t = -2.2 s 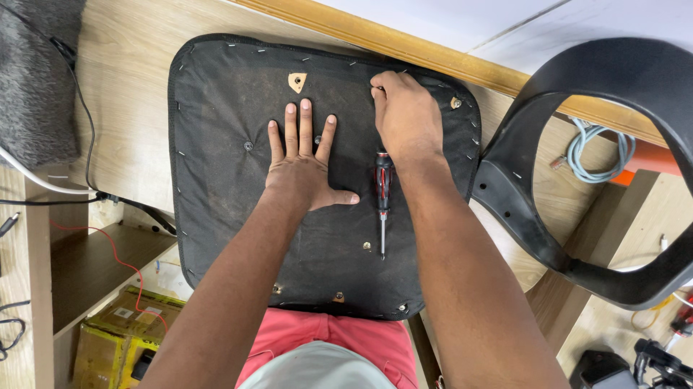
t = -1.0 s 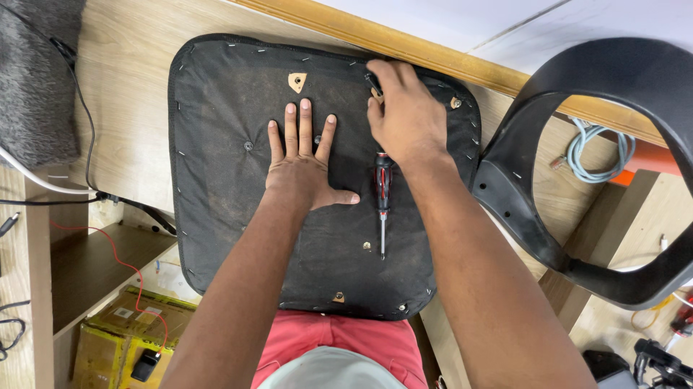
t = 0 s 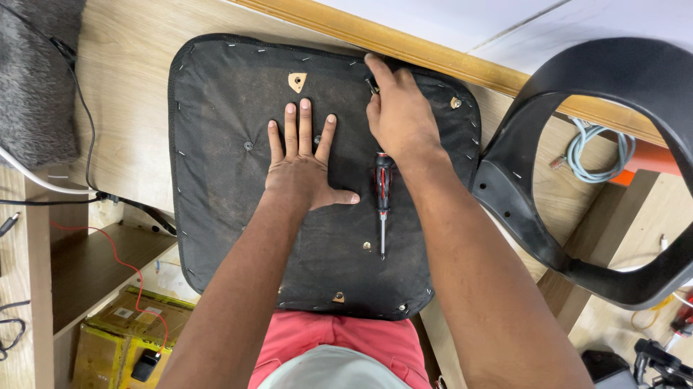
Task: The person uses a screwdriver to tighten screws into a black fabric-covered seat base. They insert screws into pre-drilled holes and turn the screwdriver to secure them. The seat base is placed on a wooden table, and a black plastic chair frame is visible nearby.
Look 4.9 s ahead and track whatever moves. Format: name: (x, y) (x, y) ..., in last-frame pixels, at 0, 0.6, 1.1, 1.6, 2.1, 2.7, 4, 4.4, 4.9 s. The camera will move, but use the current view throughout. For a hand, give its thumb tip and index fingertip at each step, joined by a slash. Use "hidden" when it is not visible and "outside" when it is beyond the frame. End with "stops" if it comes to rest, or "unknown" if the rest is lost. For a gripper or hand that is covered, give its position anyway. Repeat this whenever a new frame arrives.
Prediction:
small black screw: (372, 85) (393, 91) (379, 87) (386, 91) (387, 92) (377, 92) stops
right hand: (377, 99)/(374, 65) (392, 89)/(393, 82) (377, 93)/(381, 87) (378, 94)/(383, 84) (380, 95)/(388, 82) (377, 100)/(378, 78) (376, 102)/(385, 78) (373, 100)/(381, 84) (373, 99)/(380, 85)

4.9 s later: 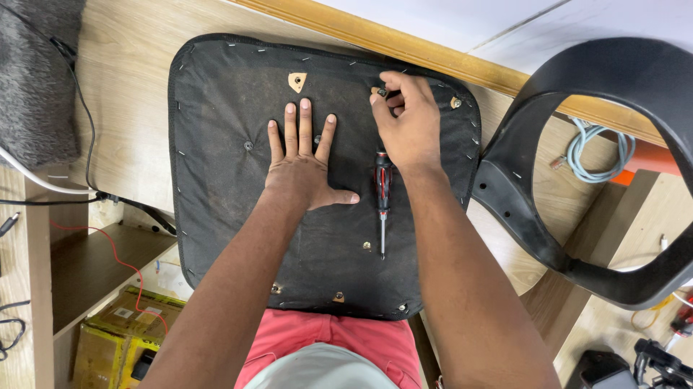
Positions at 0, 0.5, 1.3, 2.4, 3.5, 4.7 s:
left hand: (362, 201)/(332, 116) (362, 202)/(332, 117) (362, 202)/(332, 116) (363, 202)/(332, 116) (363, 203)/(332, 116) (322, 202)/(321, 129)
right hand: (374, 97)/(381, 84) (375, 95)/(379, 84) (375, 93)/(380, 84) (374, 94)/(382, 91) (372, 91)/(376, 90) (349, 156)/(397, 129)

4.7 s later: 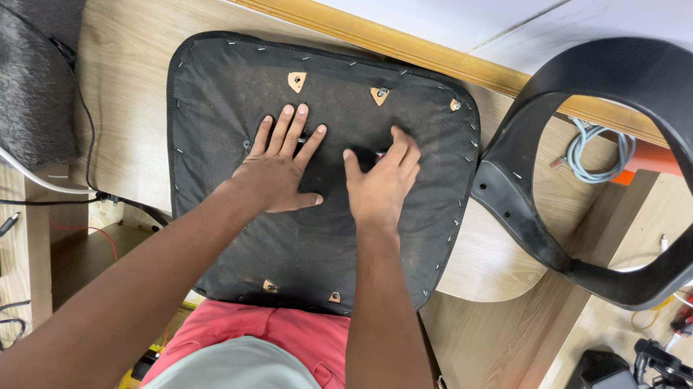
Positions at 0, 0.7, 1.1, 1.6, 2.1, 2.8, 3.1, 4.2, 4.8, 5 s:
red and black screwdriver: (381, 156) (384, 184) (381, 195) (377, 202) (365, 204) (375, 204) (382, 208) (425, 101) (430, 53) (428, 63)
small black screw: (302, 139) (302, 139) (302, 139) (302, 139) (302, 139) (299, 144) (298, 168) hidden (324, 147) (324, 147)
left hand: (321, 201)/(321, 128) (323, 197)/(317, 128) (322, 198)/(317, 128) (313, 204)/(311, 138) (306, 196)/(312, 137) (304, 196)/(302, 137) (313, 206)/(299, 157) (312, 187)/(303, 152) (333, 180)/(330, 139) (331, 181)/(330, 140)
right hand: (348, 155)/(396, 128) (368, 179)/(392, 166) (378, 177)/(396, 167) (374, 187)/(392, 177) (355, 202)/(387, 190) (370, 203)/(388, 193) (377, 206)/(390, 198) (410, 113)/(448, 88) (417, 70)/(455, 33) (404, 69)/(450, 33)

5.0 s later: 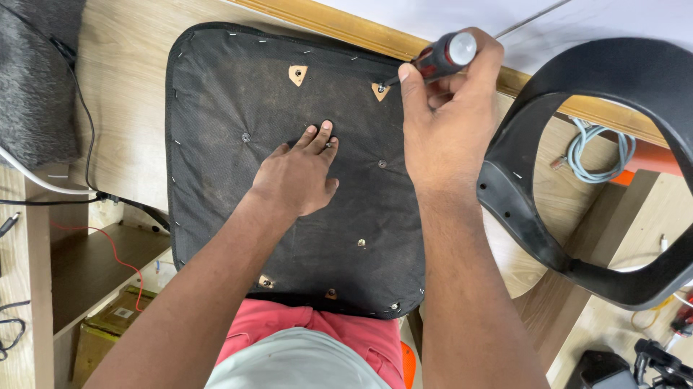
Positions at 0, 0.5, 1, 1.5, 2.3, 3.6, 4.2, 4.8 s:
red and black screwdriver: (431, 63) (426, 54) (414, 53) (412, 160) (399, 175) stops
left hand: (332, 181)/(331, 140) (331, 181)/(331, 139) (331, 180)/(331, 139) (337, 161)/(331, 136) (365, 93)/(367, 89) (393, 93)/(383, 81) (386, 91)/(379, 80) (386, 92)/(392, 79)
right hand: (407, 69)/(453, 34) (404, 65)/(436, 25) (387, 64)/(418, 25) (408, 125)/(409, 134) (409, 141)/(397, 157) (413, 135)/(397, 153) stops

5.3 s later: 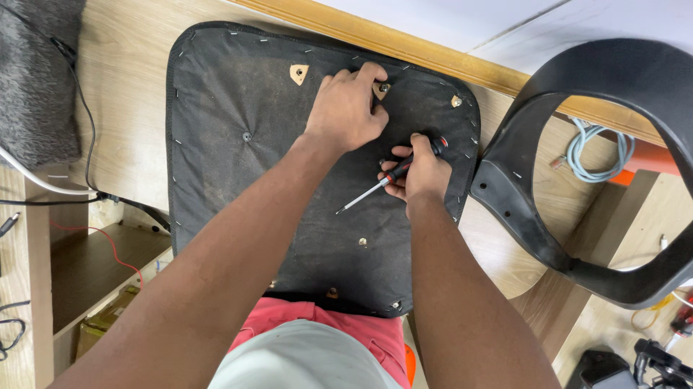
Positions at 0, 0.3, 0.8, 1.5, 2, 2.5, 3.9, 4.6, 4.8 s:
left hand: (376, 109)/(379, 84) (394, 95)/(375, 82) (388, 93)/(379, 86) (388, 94)/(394, 81) (382, 92)/(386, 85) (384, 93)/(383, 81) (389, 94)/(383, 86) (381, 100)/(382, 79) (378, 87)/(392, 81)

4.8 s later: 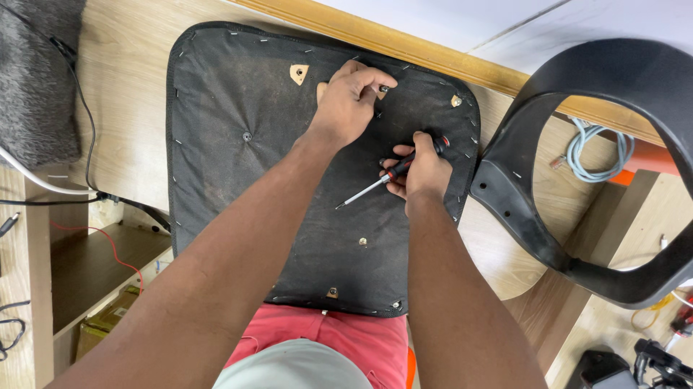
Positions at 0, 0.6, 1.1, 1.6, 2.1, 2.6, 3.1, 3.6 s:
left hand: (378, 87)/(392, 81) (378, 86)/(390, 69) (392, 96)/(381, 85) (375, 98)/(382, 70) (380, 93)/(385, 70) (391, 98)/(391, 88) (371, 140)/(333, 84) (351, 197)/(296, 103)
right hand: (416, 132)/(396, 151) (416, 133)/(396, 151) (416, 133)/(396, 152) (415, 133)/(396, 152) (415, 134)/(396, 153) (415, 133)/(396, 152) (414, 132)/(396, 152) (388, 137)/(394, 161)

